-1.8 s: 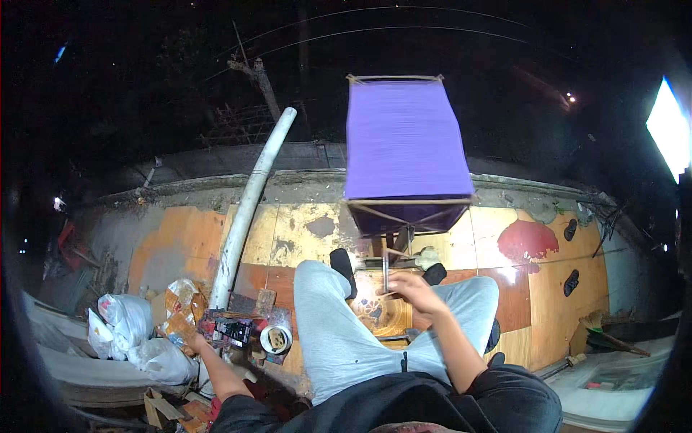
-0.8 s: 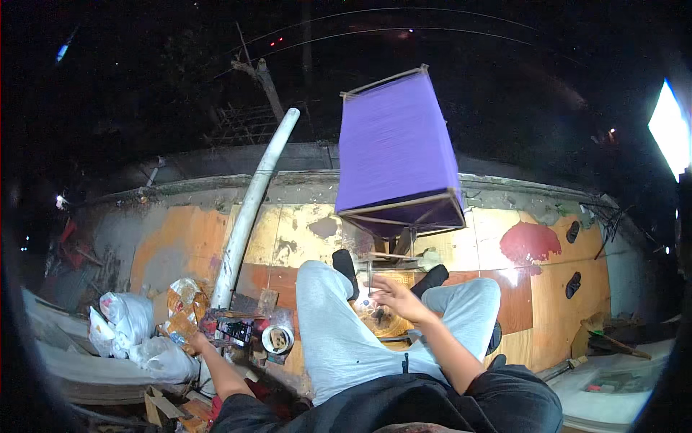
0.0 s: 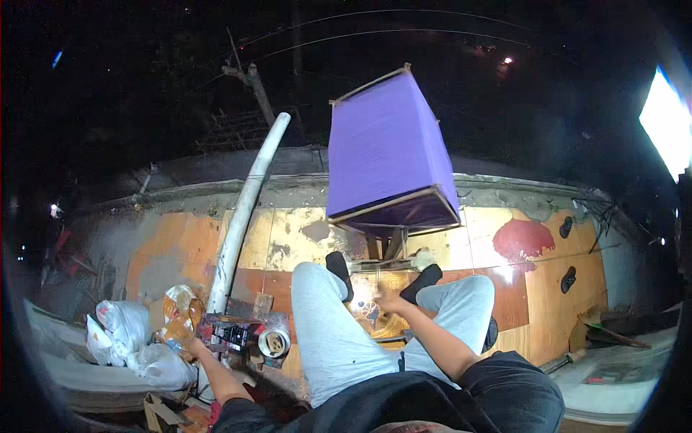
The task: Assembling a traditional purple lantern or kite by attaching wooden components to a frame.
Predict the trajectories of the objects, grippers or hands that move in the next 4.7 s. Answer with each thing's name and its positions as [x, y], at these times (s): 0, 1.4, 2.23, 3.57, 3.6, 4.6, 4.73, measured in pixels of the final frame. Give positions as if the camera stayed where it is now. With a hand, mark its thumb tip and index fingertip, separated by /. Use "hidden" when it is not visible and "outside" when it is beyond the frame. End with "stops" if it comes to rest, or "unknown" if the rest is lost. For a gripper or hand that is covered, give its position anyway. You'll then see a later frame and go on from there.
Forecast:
purple thread-wound wooden reel with crank: [390, 156] [410, 161] [402, 161] [393, 157] [396, 158] [392, 158] [399, 157]
right hand: [374, 299]/[379, 287] [404, 288]/[395, 281] [353, 295]/[348, 289] [439, 263]/[437, 267] [447, 259]/[444, 263] [444, 256]/[440, 259] [441, 262]/[443, 264]

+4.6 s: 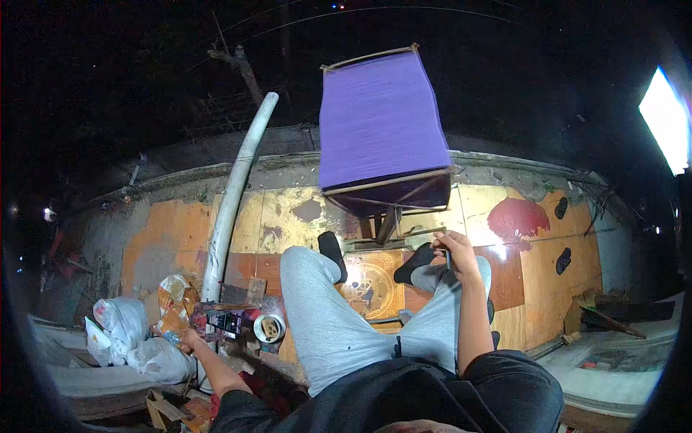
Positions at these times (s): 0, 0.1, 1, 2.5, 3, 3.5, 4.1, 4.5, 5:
right hand: [439, 237]/[435, 239] [436, 242]/[438, 244] [437, 234]/[432, 241] [369, 277]/[376, 267] [438, 237]/[430, 242] [373, 266]/[386, 254] [441, 241]/[440, 245] [399, 260]/[403, 254] [387, 269]/[384, 269]

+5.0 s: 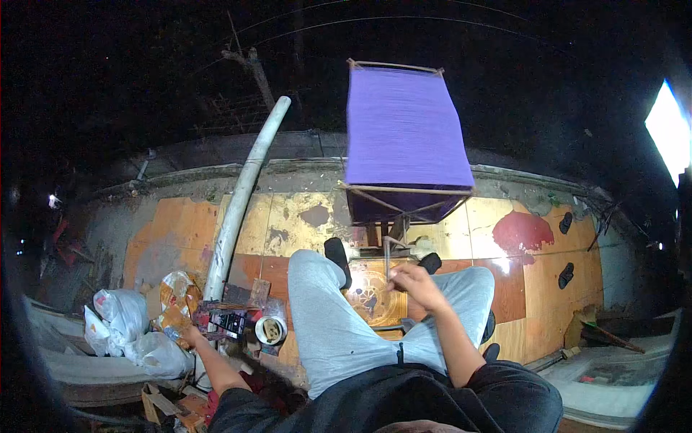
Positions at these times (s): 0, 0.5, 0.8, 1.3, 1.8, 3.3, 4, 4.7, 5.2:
purple thread-wound wooden reel with crank: [405, 143] [394, 144] [400, 146] [389, 142] [397, 140] [404, 142] [392, 141] [411, 146] [396, 146]
left hand: [184, 323]/[185, 326] [184, 325]/[183, 327] [185, 322]/[180, 324] [183, 322]/[181, 325] [184, 323]/[183, 324] [187, 322]/[182, 324] [186, 323]/[180, 325] [185, 309]/[176, 309] [183, 319]/[176, 319]
right hand: [393, 276]/[390, 276] [426, 260]/[427, 265] [367, 283]/[369, 271] [449, 245]/[442, 248] [383, 279]/[387, 268] [402, 260]/[391, 259] [377, 277]/[380, 271] [453, 247]/[447, 255] [365, 284]/[368, 277]

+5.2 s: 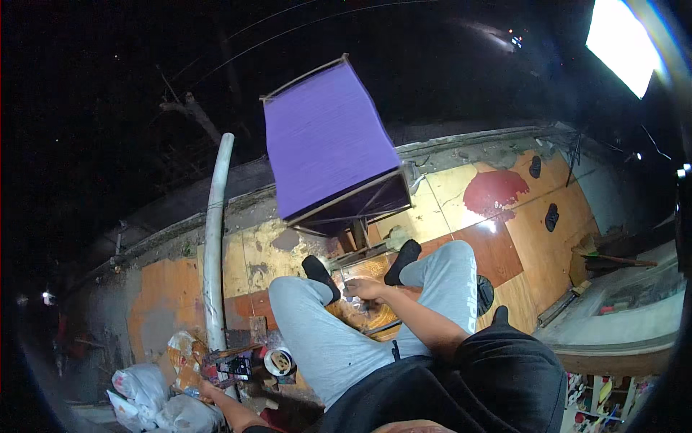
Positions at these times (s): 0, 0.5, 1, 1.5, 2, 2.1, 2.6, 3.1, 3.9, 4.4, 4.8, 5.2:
right hand: [346, 294]/[348, 285] [407, 247]/[399, 247] [367, 276]/[374, 261] [367, 271]/[357, 274] [395, 250]/[401, 248] [375, 267]/[383, 259] [360, 276]/[354, 281] [395, 256]/[400, 251] [411, 237]/[413, 249] [349, 290]/[352, 283] [366, 276]/[363, 277] [407, 251]/[412, 250]

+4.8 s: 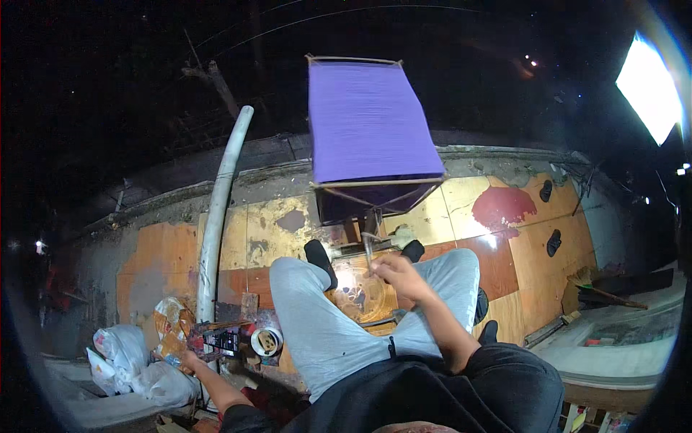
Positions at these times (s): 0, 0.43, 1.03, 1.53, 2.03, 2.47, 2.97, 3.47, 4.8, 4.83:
purple thread-wound wooden reel with crank: [371, 140] [356, 136] [359, 139] [357, 136] [361, 137] [366, 138] [360, 138] [351, 137] stops
right hand: [375, 268]/[371, 269] [413, 251]/[418, 250] [357, 267]/[353, 274] [416, 243]/[415, 246] [342, 278]/[336, 275] [432, 226]/[425, 232] [345, 283]/[347, 272] [424, 233]/[418, 236] [419, 242]/[417, 243] [410, 247]/[411, 244]

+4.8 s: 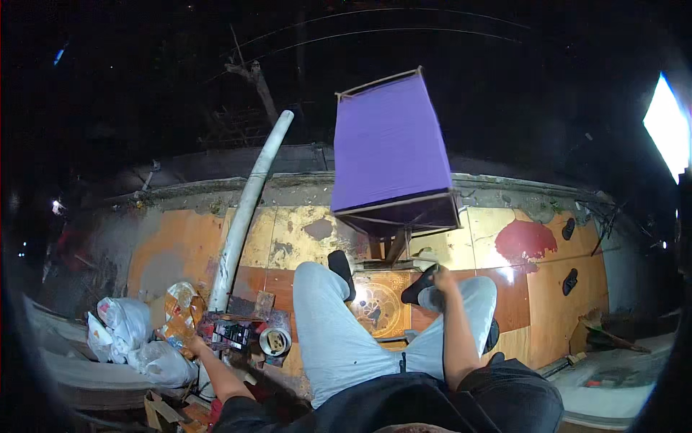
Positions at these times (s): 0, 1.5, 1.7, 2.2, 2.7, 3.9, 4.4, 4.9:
purple thread-wound wooden reel with crank: [393, 156] [410, 156] [395, 157] [395, 155] [400, 157] [392, 156] [399, 156] [403, 157]
right hand: [433, 269]/[434, 267] [365, 298]/[364, 288] [382, 289]/[375, 284] [441, 266]/[443, 269] [366, 295]/[362, 289] [378, 289]/[372, 279] [445, 262]/[444, 268] [364, 290]/[359, 282]

